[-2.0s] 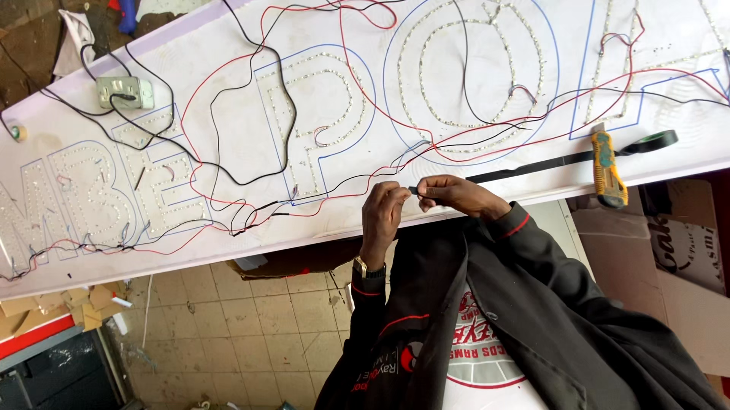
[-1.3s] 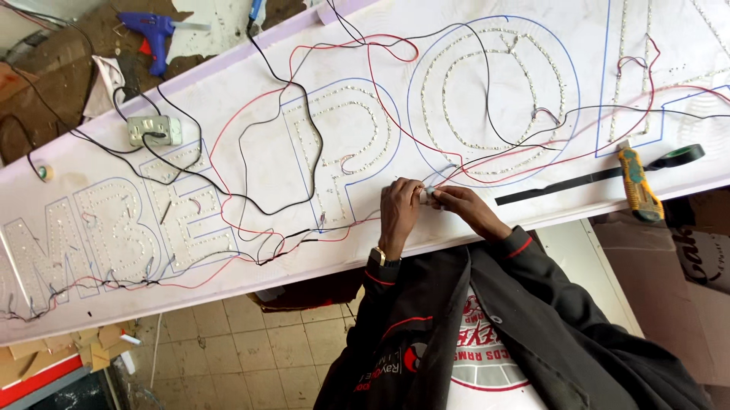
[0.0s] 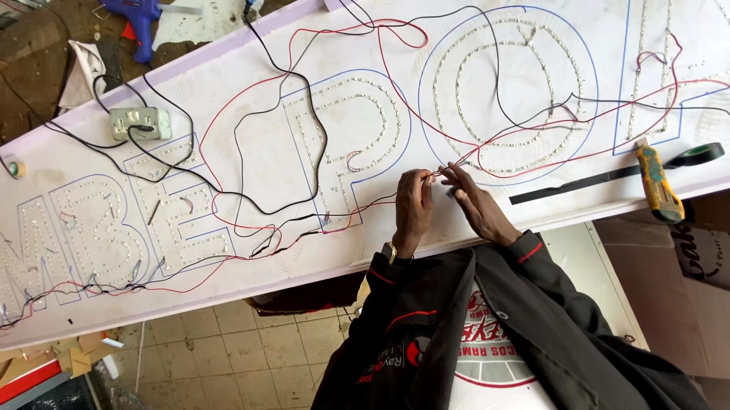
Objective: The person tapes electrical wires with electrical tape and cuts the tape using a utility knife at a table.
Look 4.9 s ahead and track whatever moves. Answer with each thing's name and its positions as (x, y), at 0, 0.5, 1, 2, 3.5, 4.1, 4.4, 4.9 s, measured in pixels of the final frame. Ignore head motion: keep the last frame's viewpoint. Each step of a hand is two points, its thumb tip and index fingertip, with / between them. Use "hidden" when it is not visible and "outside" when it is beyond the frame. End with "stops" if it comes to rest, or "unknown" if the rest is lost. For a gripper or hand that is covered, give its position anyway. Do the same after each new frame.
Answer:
short piece of black electrical tape: (452, 191) (454, 180) (489, 163) (429, 166) (425, 174) (428, 173) stops
thin red and black wires: (435, 175) (437, 176) (438, 167) (423, 165) (420, 175) (423, 176) stops
left hand: (429, 177)/(433, 180) (442, 177)/(434, 184) (442, 175)/(434, 180) (415, 170)/(421, 149) (417, 173)/(422, 169) (425, 177)/(423, 169) (426, 177)/(421, 169) (425, 175)/(430, 166)
right hand: (454, 190)/(447, 161) (464, 177)/(447, 175) (496, 162)/(444, 162) (432, 167)/(430, 167) (429, 177)/(428, 179) (429, 176)/(428, 176) stops

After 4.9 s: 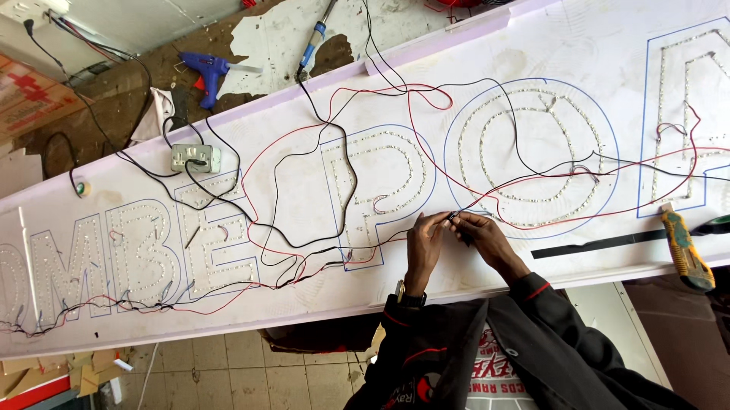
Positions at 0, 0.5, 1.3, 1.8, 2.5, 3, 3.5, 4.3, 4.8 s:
short piece of black electrical tape: (452, 216) (458, 232) (462, 228) (451, 214) (453, 205) (459, 202) (453, 211) (458, 232) (456, 229)
left hand: (446, 220)/(452, 212) (451, 235)/(459, 227) (457, 219)/(462, 219) (441, 212)/(448, 209) (453, 216)/(455, 218) (455, 224)/(453, 226) (453, 224)/(448, 219) (457, 231)/(458, 236) (447, 229)/(455, 228)
right hand: (452, 217)/(451, 222) (457, 224)/(455, 233) (462, 231)/(461, 212) (460, 234)/(457, 228) (460, 220)/(461, 203) (453, 217)/(460, 194) (451, 209)/(448, 206) (450, 212)/(448, 200) (463, 232)/(457, 230)

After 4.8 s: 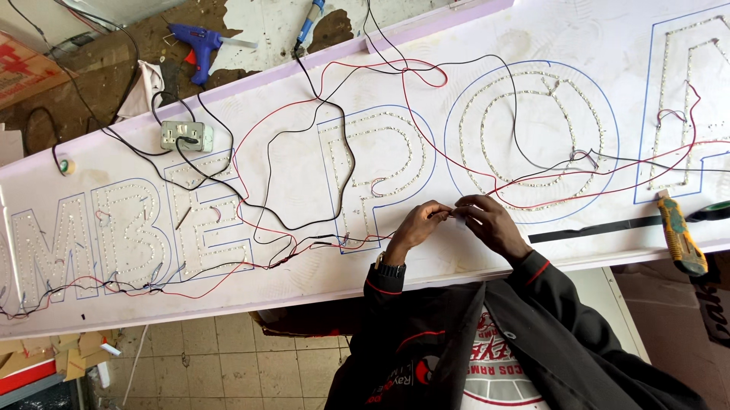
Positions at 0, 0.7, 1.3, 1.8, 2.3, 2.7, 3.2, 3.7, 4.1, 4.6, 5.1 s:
short piece of black electrical tape: (455, 212) (456, 201) (459, 196) (465, 223) (471, 217) (467, 212) (469, 208) (468, 203) (465, 199) (471, 219) (470, 210)
thin red and black wires: (452, 212) (454, 213) (458, 205) (463, 212) (465, 212) (464, 211) (467, 210) (466, 208) (467, 206) (467, 214) (466, 213)
left hand: (446, 212)/(454, 211) (458, 220)/(457, 214) (458, 221)/(462, 219) (457, 218)/(469, 211) (455, 213)/(464, 204) (457, 217)/(465, 207) (462, 214)/(465, 207) (462, 212)/(468, 209) (462, 214)/(464, 210) (463, 209)/(466, 221) (463, 217)/(462, 222)
right hand: (463, 215)/(456, 213) (451, 201)/(455, 199) (453, 203)/(456, 197) (475, 216)/(463, 204) (469, 217)/(466, 215) (471, 211)/(470, 209) (470, 202)/(469, 201) (470, 201)/(469, 199) (467, 200)/(468, 188) (478, 217)/(470, 213) (470, 207)/(471, 208)

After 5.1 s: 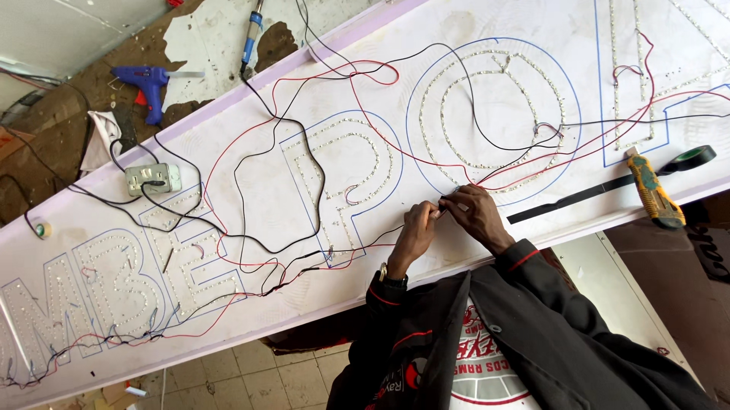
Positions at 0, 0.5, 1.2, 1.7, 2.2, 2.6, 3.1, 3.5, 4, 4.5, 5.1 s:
right hand: (441, 202)/(443, 203) (439, 199)/(443, 199) (446, 200)/(439, 199) (445, 215)/(446, 211) (439, 207)/(443, 204) (443, 204)/(444, 203) (437, 204)/(437, 199) (443, 201)/(435, 193) (444, 217)/(443, 211) (443, 213)/(443, 207) (440, 202)/(438, 197)

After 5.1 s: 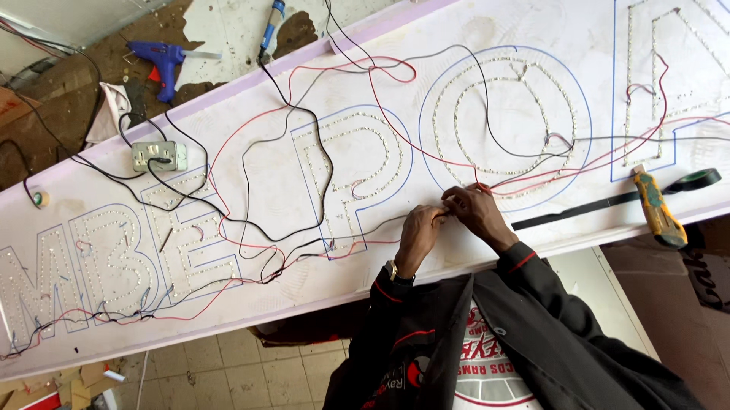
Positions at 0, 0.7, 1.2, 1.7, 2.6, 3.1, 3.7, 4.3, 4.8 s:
short piece of black electrical tape: (533, 222) (533, 222) (533, 222) (533, 222) (533, 222) (535, 221) (520, 224) (439, 215) (440, 212)
left hand: (444, 217)/(447, 215) (439, 217)/(439, 214) (437, 215)/(436, 213) (434, 211)/(434, 198) (446, 224)/(445, 215) (480, 236)/(479, 235) (475, 243)/(474, 241) (422, 211)/(432, 208) (439, 212)/(438, 208)
right hand: (446, 202)/(444, 198) (451, 214)/(448, 212) (446, 214)/(442, 210) (449, 212)/(445, 204) (519, 217)/(516, 209) (556, 219)/(558, 214) (533, 233)/(533, 227) (455, 234)/(457, 234) (445, 228)/(448, 209)

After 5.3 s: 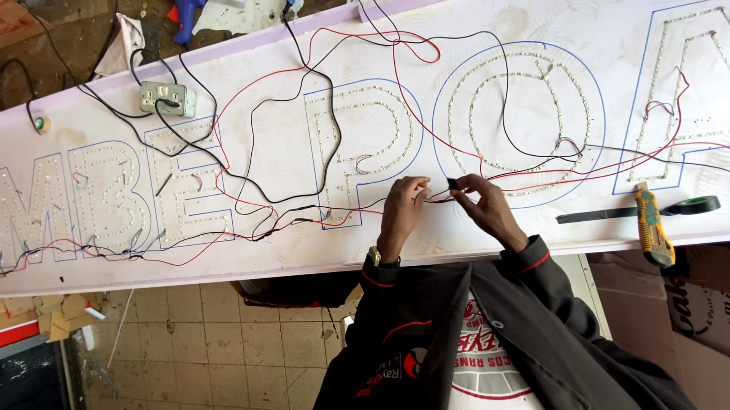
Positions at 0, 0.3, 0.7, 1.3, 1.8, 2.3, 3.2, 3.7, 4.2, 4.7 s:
short piece of black electrical tape: (454, 184) (443, 194) (446, 185) (455, 180) (441, 188) (426, 195) (436, 205) (436, 192) (427, 174) (429, 172)
thin red and black wires: (439, 199) (432, 200) (432, 194) (429, 188) (426, 194) (423, 198) (424, 197) (425, 190) stops
left hand: (427, 189)/(428, 179) (423, 197)/(430, 196) (420, 192)/(429, 182) (435, 192)/(432, 191) (426, 194)/(426, 183) (419, 187)/(421, 187) (416, 191)/(426, 191) (423, 188)/(421, 190) stops
right hand: (448, 193)/(453, 188) (441, 203)/(445, 201) (439, 190)/(435, 192) (463, 173)/(442, 178) (438, 195)/(442, 197) (422, 202)/(425, 198) (429, 195)/(431, 206) (446, 196)/(442, 175) (433, 176)/(442, 160) (418, 178)/(431, 166)

